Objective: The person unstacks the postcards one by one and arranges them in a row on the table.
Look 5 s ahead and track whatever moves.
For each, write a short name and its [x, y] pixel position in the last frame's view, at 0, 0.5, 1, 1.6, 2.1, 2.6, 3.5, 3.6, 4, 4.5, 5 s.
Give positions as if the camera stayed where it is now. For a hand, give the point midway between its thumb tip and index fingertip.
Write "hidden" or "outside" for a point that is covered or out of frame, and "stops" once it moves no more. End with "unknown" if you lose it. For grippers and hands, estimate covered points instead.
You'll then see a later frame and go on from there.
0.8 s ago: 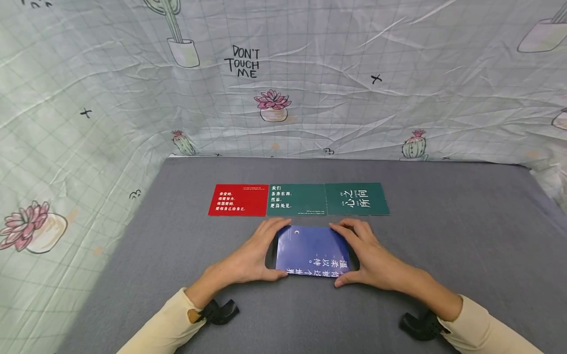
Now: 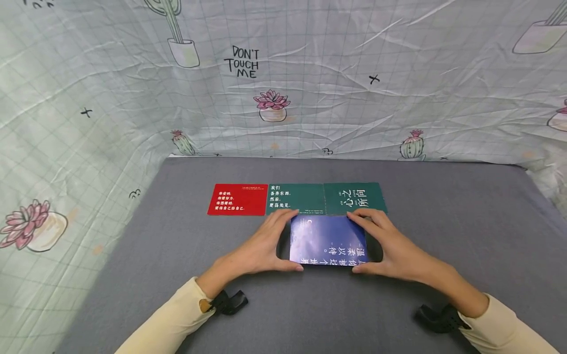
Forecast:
blue postcard with white text: [329, 241] [342, 230] [358, 219] [378, 207] [391, 203] [401, 200] [411, 198] [412, 198] stops
left hand: [299, 240] [310, 232] [326, 222] [348, 208] [362, 203] [376, 199] [389, 196] stops
right hand: [349, 243] [363, 233] [381, 224] [400, 213] [413, 206] [418, 203] [429, 205] [431, 204] stops

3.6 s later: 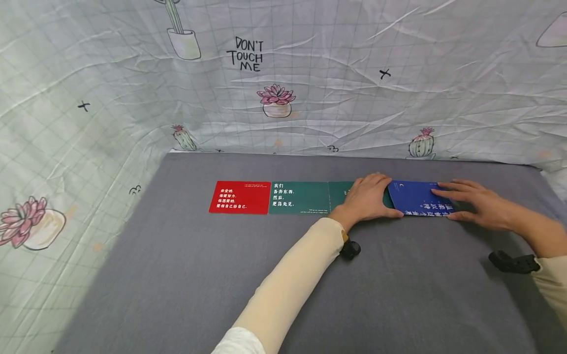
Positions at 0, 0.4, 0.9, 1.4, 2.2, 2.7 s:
right hand: [440, 206] [443, 204] [444, 205] [443, 206] [443, 207] [452, 197]

